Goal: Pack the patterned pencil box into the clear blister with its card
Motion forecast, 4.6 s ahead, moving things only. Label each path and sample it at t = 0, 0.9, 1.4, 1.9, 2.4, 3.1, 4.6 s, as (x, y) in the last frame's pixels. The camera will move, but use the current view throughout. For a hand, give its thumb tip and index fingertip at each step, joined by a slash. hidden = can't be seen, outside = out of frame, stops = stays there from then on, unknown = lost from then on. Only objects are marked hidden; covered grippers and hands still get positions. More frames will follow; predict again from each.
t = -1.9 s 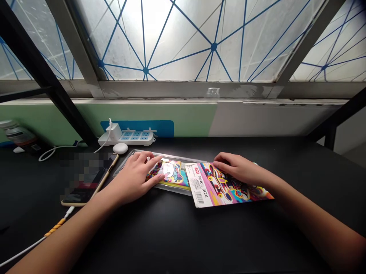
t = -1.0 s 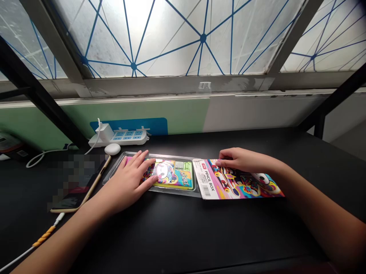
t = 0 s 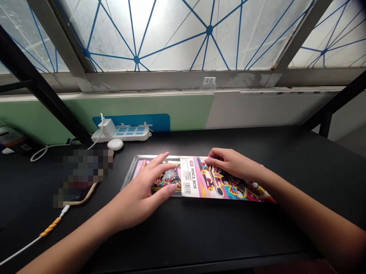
patterned green pencil box: (169, 177) (148, 175) hidden hidden hidden (173, 163) (175, 174)
clear plastic blister tray: (168, 180) (145, 178) hidden hidden hidden (175, 166) hidden
colorful printed backing card: (225, 180) (208, 174) (184, 174) (188, 179) (186, 176) (180, 178) (185, 160)
left hand: (172, 180)/(175, 166) (127, 148)/(145, 142) (143, 159)/(139, 143) (146, 155)/(139, 144) (139, 151)/(145, 152) (156, 175)/(161, 152) (163, 177)/(162, 172)
right hand: (204, 159)/(210, 164) (188, 167)/(192, 153) (180, 166)/(181, 148) (198, 159)/(207, 166) (199, 157)/(207, 156) (193, 174)/(194, 180) (197, 170)/(187, 160)

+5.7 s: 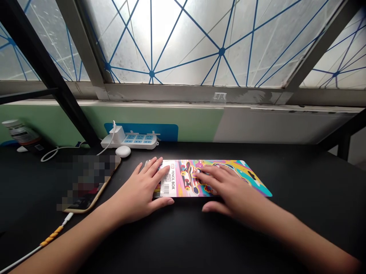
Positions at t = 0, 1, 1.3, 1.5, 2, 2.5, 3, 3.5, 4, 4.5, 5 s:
patterned green pencil box: hidden (177, 177) (162, 171) (167, 173) (173, 169) (174, 170) (175, 168) (171, 168) (173, 169) (172, 164) (180, 217)
clear plastic blister tray: hidden (176, 181) (161, 176) (167, 176) (174, 174) (173, 175) (175, 172) (166, 175) (169, 178) (171, 182) (171, 182)
colorful printed backing card: (210, 179) (244, 180) (227, 184) (231, 181) (255, 146) (181, 223) (173, 207) stops
left hand: (171, 199)/(169, 168) (167, 198)/(164, 167) (156, 179)/(148, 165) (161, 179)/(156, 163) (158, 176)/(158, 161) (156, 174)/(160, 162) (158, 174)/(160, 161) (158, 174)/(159, 161) (156, 170)/(156, 153) (150, 170)/(153, 157) (139, 242)/(144, 220)
right hand: (204, 208)/(195, 177) (219, 201)/(209, 173) (204, 193)/(190, 174) (219, 190)/(197, 176) (259, 158)/(239, 144) (152, 243)/(149, 218) (161, 216)/(163, 211) (189, 170)/(190, 160) (190, 179)/(192, 160) (195, 170)/(195, 160) (225, 232)/(219, 223)

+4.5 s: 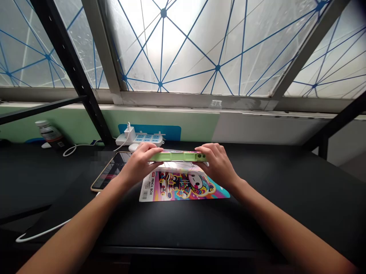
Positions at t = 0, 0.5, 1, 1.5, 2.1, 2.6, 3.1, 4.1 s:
patterned green pencil box: (178, 156) (185, 192) (185, 194) (190, 196) (190, 195) (191, 197) (182, 192) (182, 194)
left hand: (162, 160)/(164, 150) (155, 209)/(159, 194) (160, 208)/(151, 177) (161, 213)/(148, 175) (158, 204)/(155, 183) (160, 204)/(154, 181) (163, 209)/(150, 172) (147, 196)/(159, 183)
right hand: (196, 161)/(196, 153) (217, 204)/(213, 195) (210, 206)/(210, 179) (214, 171)/(210, 173) (220, 207)/(218, 185) (221, 188)/(219, 180) (187, 179)/(186, 181) (197, 183)/(194, 185)

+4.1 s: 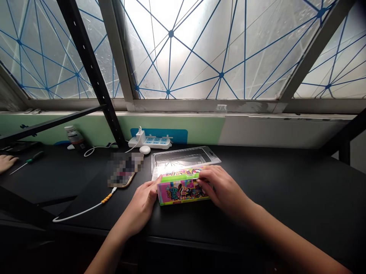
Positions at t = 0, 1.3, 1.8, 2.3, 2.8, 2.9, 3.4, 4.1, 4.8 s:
patterned green pencil box: (188, 189) (196, 188) (190, 163) (184, 159) (187, 159) (185, 159) (179, 156) (179, 157) (183, 169)
clear plastic blister tray: (184, 161) (184, 161) (184, 161) (185, 161) (189, 159) (187, 158) (181, 156) (181, 157) (184, 169)
colorful printed backing card: (188, 173) (188, 173) (188, 173) (188, 173) (193, 175) (192, 175) (206, 183) (212, 198) (241, 179)
left hand: (157, 188)/(167, 180) (162, 197)/(160, 173) (169, 176)/(152, 149) (168, 165)/(162, 154) (190, 164)/(184, 152) (189, 163)/(183, 153) (181, 160)/(177, 151) (181, 161)/(177, 152) (189, 173)/(187, 165)
right hand: (202, 179)/(199, 182) (222, 196)/(218, 170) (217, 173)/(220, 153) (206, 163)/(203, 154) (193, 198)/(184, 182) (192, 203)/(183, 177) (205, 186)/(206, 189) (199, 180)/(207, 181) (216, 165)/(217, 168)

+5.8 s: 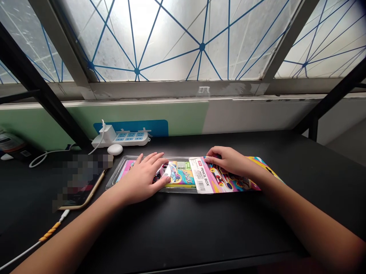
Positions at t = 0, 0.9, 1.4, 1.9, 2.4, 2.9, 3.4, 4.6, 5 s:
patterned green pencil box: (166, 174) (164, 177) (172, 179) hidden hidden hidden hidden (177, 167) (180, 168)
clear plastic blister tray: (165, 176) (157, 177) (170, 181) hidden hidden hidden hidden (177, 170) (180, 170)
colorful printed backing card: (236, 176) (221, 179) (236, 178) (196, 179) (190, 176) (192, 174) (188, 162) (184, 185) (185, 175)
left hand: (170, 177)/(168, 164) (174, 173)/(176, 165) (140, 145)/(159, 147) (131, 144)/(153, 145) (145, 165)/(147, 148) (149, 159)/(149, 149) (140, 141)/(147, 145) (165, 184)/(166, 154) (167, 182)/(177, 160)
right hand: (204, 158)/(208, 161) (185, 159)/(186, 164) (198, 164)/(200, 161) (154, 166)/(162, 165) (187, 163)/(190, 160) (196, 161)/(201, 161) (200, 154)/(207, 152) (191, 179)/(188, 157) (190, 167)/(193, 155)

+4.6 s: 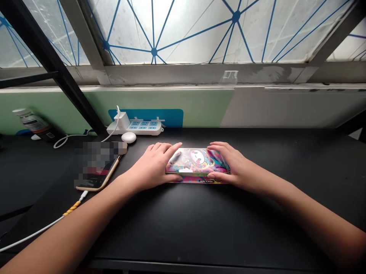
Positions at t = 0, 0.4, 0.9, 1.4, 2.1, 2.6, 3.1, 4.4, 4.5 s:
patterned green pencil box: (193, 162) (197, 163) (206, 164) (205, 159) hidden hidden hidden hidden hidden
clear plastic blister tray: (193, 165) (197, 166) (206, 166) (205, 161) hidden hidden hidden hidden (154, 150)
colorful printed backing card: (197, 180) (200, 171) (206, 164) (205, 153) (193, 162) (196, 161) (200, 161) (223, 160) (223, 160)
left hand: (179, 178)/(182, 147) (182, 176)/(195, 155) (185, 174)/(198, 151) (189, 170)/(193, 144) (188, 181)/(189, 158) (183, 182)/(180, 148) (178, 178)/(180, 145) (186, 181)/(183, 147) (188, 183)/(188, 148)
right hand: (209, 176)/(207, 152) (210, 163)/(213, 151) (218, 161)/(221, 145) (222, 166)/(229, 156) (207, 179)/(200, 162) (197, 188)/(188, 160) (168, 187)/(165, 161) (208, 185)/(199, 156) (205, 184)/(195, 158)

